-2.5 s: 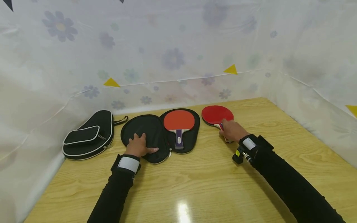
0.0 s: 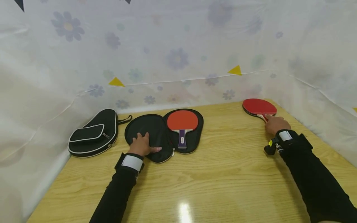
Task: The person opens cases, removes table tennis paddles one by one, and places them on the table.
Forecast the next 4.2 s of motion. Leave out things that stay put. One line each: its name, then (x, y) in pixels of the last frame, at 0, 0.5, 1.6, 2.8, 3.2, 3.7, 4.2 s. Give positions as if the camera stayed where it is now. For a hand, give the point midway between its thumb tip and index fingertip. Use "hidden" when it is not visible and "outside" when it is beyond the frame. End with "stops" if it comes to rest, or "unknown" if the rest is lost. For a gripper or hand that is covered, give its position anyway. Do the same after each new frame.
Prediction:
red paddle with multicolored handle: (262, 111) (269, 110) stops
right hand: (269, 120) (277, 119) (279, 119) (186, 131) (180, 137) (183, 137) unknown

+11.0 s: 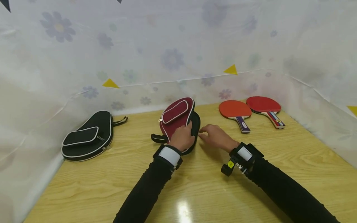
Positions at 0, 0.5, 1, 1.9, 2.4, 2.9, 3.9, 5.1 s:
maroon paddle case: (178, 123) (180, 128) (181, 127) (177, 127) (174, 127) (174, 127) (170, 129) (170, 130)
left hand: (194, 128) (196, 140) (173, 138) (174, 143) (174, 145) (165, 140) (167, 143) (166, 137)
right hand: (200, 135) (198, 132) (180, 146) (184, 146) (189, 145) (190, 149) (193, 145) (193, 143)

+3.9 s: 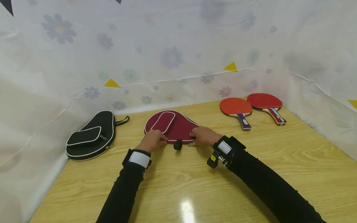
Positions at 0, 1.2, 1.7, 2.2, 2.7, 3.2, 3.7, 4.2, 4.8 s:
left hand: (168, 142) (167, 135) (165, 136) (166, 141) (167, 144) (169, 146) (160, 142) stops
right hand: (194, 143) (194, 141) (185, 144) (186, 141) (191, 139) (191, 137) (190, 136) (178, 150) (179, 147)

